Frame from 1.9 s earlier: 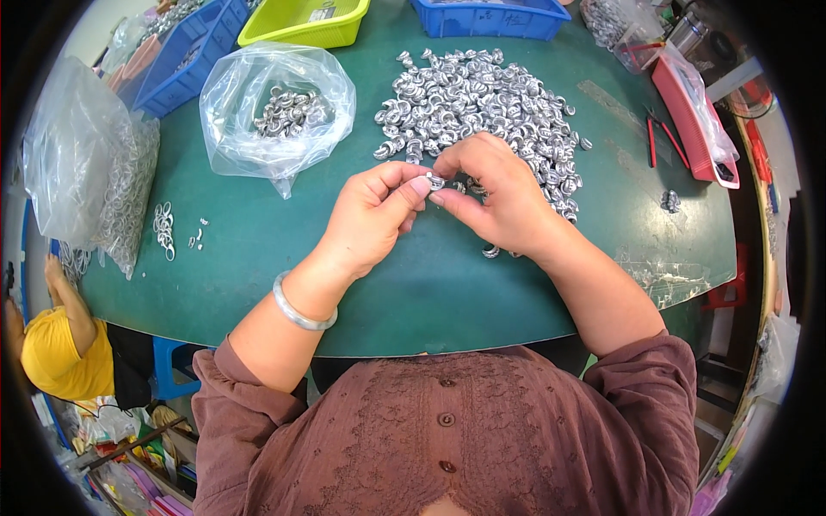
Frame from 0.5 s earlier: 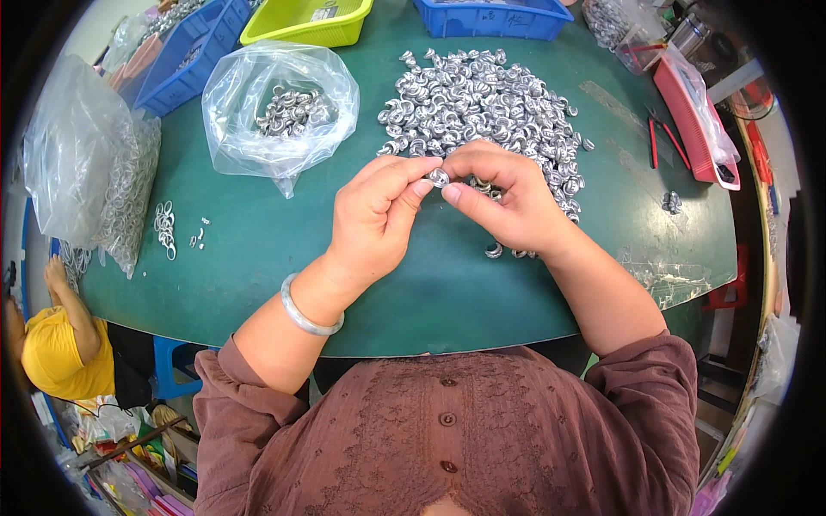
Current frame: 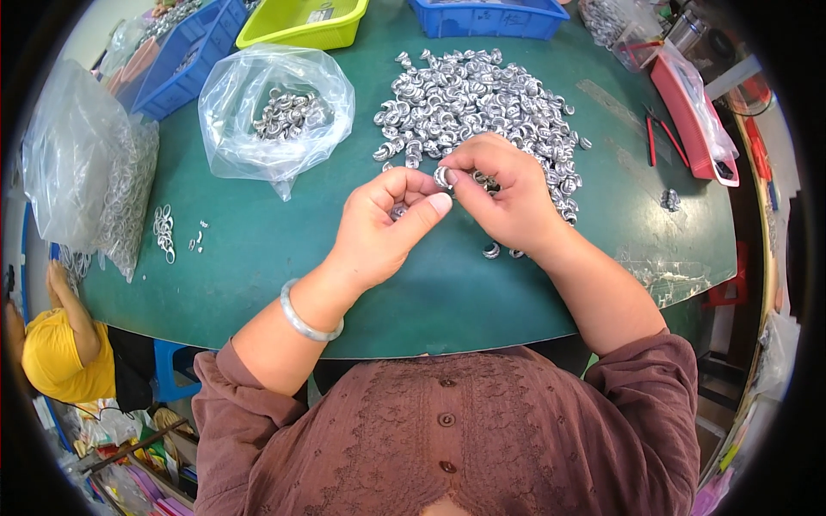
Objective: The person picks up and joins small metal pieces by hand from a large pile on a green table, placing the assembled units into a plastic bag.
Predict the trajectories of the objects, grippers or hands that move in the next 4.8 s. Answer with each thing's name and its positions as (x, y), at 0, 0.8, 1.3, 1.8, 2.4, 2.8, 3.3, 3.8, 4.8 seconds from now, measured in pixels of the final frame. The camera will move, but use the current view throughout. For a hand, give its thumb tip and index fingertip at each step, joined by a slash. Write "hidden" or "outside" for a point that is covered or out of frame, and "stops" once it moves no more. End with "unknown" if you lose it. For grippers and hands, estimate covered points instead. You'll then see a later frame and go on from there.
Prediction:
curved silver metal piece: (443, 177) (432, 180) (430, 180) (432, 182) (413, 163) hidden hidden hidden hidden
left hand: (440, 201)/(439, 193) (433, 198)/(426, 190) (435, 198)/(428, 191) (431, 196)/(434, 170) (421, 183)/(428, 163) (401, 170)/(414, 171) (420, 177)/(427, 188) (426, 186)/(437, 184) (438, 202)/(435, 191)
right hand: (456, 177)/(454, 170) (451, 189)/(439, 172) (451, 187)/(439, 173) (452, 188)/(447, 171) (467, 172)/(458, 151) (472, 191)/(459, 183) (448, 192)/(441, 153) (445, 198)/(445, 174) (450, 201)/(456, 187)

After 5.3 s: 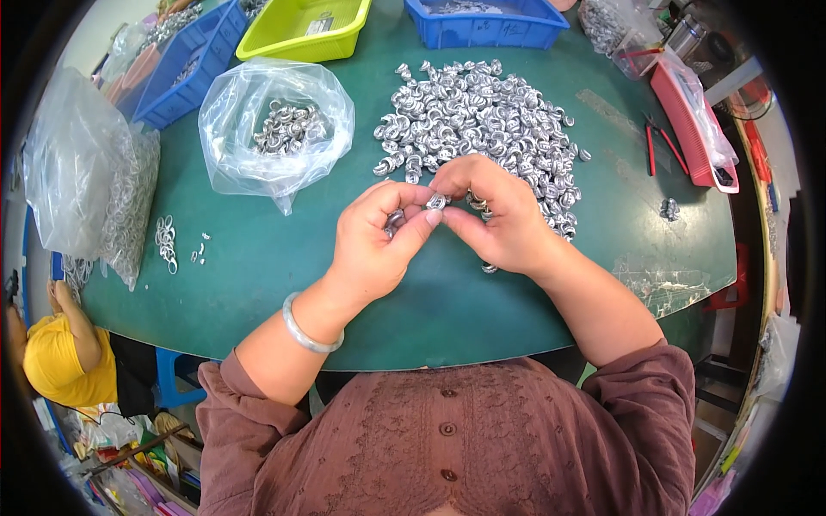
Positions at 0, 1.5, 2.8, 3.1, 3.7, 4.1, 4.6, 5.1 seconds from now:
curved silver metal piece: (436, 203) (399, 207) hidden hidden hidden hidden hidden hidden
curved silver metal piece: hidden (448, 196) (432, 200) (431, 198) (428, 196) (428, 193) (437, 199) (435, 199)
handful of silver metal pieces: (394, 223) (389, 225) (401, 240) (399, 239) (399, 238) (399, 233) (398, 228) (397, 222)
left hand: (432, 216)/(427, 202) (391, 179)/(407, 189) (418, 194)/(430, 210) (417, 193)/(431, 207) (414, 189)/(428, 204) (417, 188)/(430, 182) (432, 202)/(438, 186) (436, 210)/(436, 210)
right hand: (447, 213)/(450, 194) (463, 198)/(457, 187) (443, 209)/(438, 192) (444, 207)/(438, 189) (447, 209)/(446, 201) (443, 205)/(440, 198) (448, 199)/(444, 200) (452, 198)/(450, 192)

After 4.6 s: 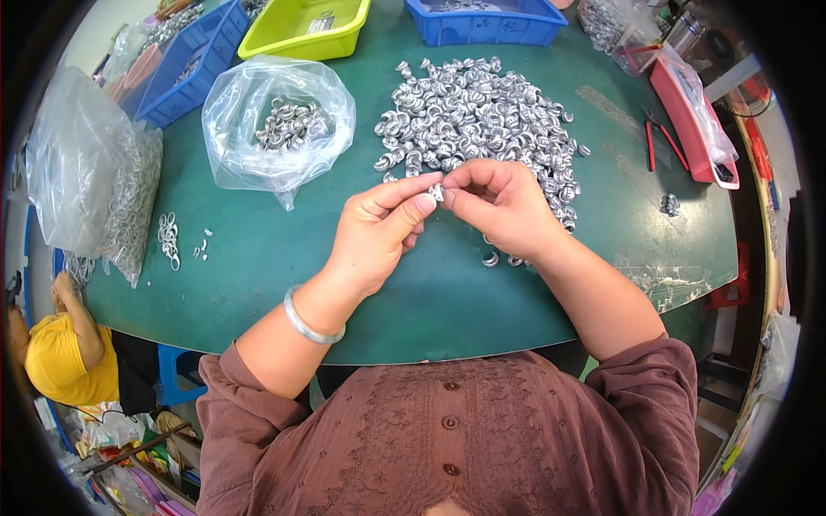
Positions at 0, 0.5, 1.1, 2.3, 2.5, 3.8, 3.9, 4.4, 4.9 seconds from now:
curved silver metal piece: (436, 193) (434, 193) (434, 199) (436, 194) (435, 191) (406, 197) (406, 200) (401, 198) hidden
left hand: (431, 196)/(437, 181) (436, 204)/(435, 205) (437, 212)/(425, 208) (430, 207)/(425, 189) (430, 208)/(425, 190) (389, 181)/(409, 179) (393, 179)/(413, 181) (395, 172)/(418, 175) (421, 191)/(426, 204)
right hand: (447, 193)/(443, 194) (451, 193)/(449, 186) (445, 199)/(431, 183) (448, 200)/(442, 183) (446, 201)/(444, 183) (475, 160)/(473, 149) (465, 178)/(469, 160) (464, 189)/(456, 180) (447, 199)/(434, 184)

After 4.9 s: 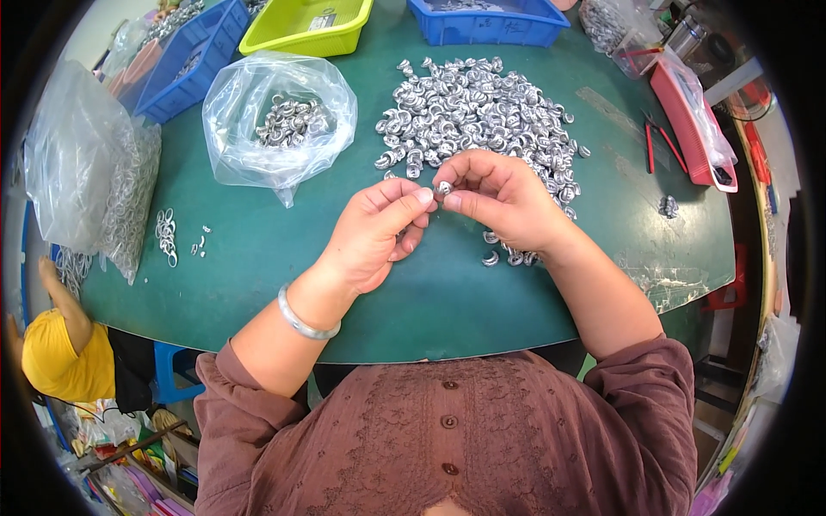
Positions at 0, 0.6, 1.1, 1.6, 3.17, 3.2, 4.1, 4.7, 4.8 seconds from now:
handful of silver metal pieces: (400, 236) (401, 234) (401, 232) (401, 227) hidden hidden (388, 210) stops
left hand: (423, 190)/(427, 202) (428, 194)/(427, 199) (419, 188)/(430, 203) (417, 185)/(429, 208) (422, 189)/(427, 185) (423, 189)/(427, 185) (435, 202)/(425, 195) stops

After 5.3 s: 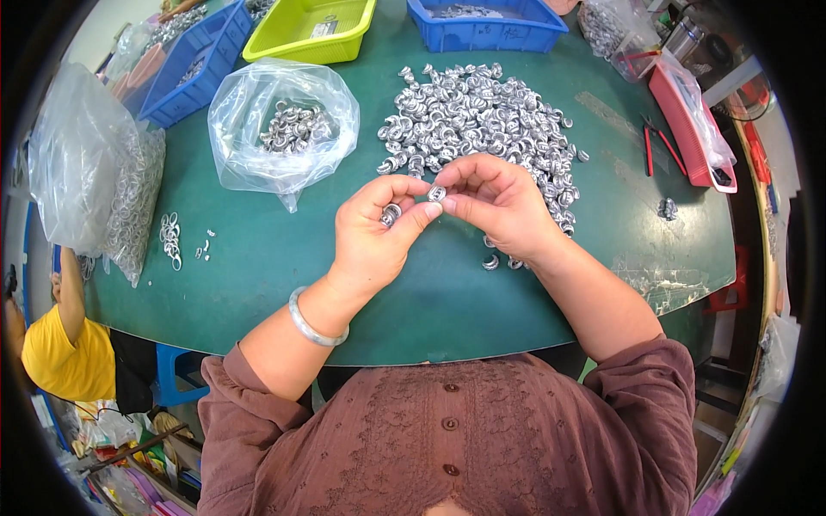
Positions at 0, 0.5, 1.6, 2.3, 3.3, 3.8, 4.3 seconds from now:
handful of silver metal pieces: (390, 215) (391, 216) hidden (398, 234) (400, 234) (400, 234) hidden
left hand: (434, 209)/(427, 192) (436, 208)/(431, 194) (426, 195)/(432, 191) (418, 194)/(431, 193) (418, 192)/(431, 197) (420, 193)/(434, 196) (424, 199)/(433, 191)
right hand: (448, 202)/(440, 182) (449, 201)/(444, 172) (447, 197)/(442, 187) (443, 202)/(445, 192) (443, 202)/(446, 201) stops

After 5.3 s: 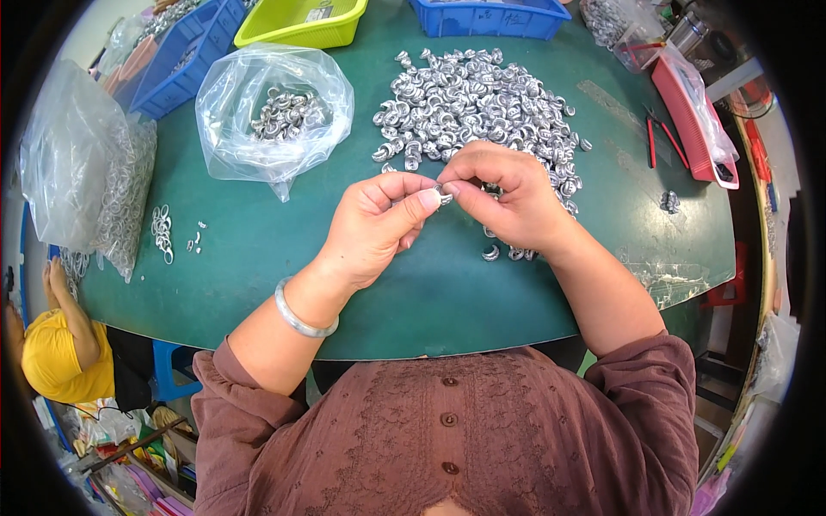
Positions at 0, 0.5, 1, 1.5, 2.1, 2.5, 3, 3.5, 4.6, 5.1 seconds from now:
left hand: (432, 191)/(441, 190) (431, 191)/(440, 195) (430, 191)/(442, 206) (430, 192)/(439, 208) (434, 201)/(436, 197) (429, 204)/(427, 194) (429, 207)/(425, 195) (430, 209)/(426, 196) (433, 209)/(431, 197) (432, 205)/(434, 194)

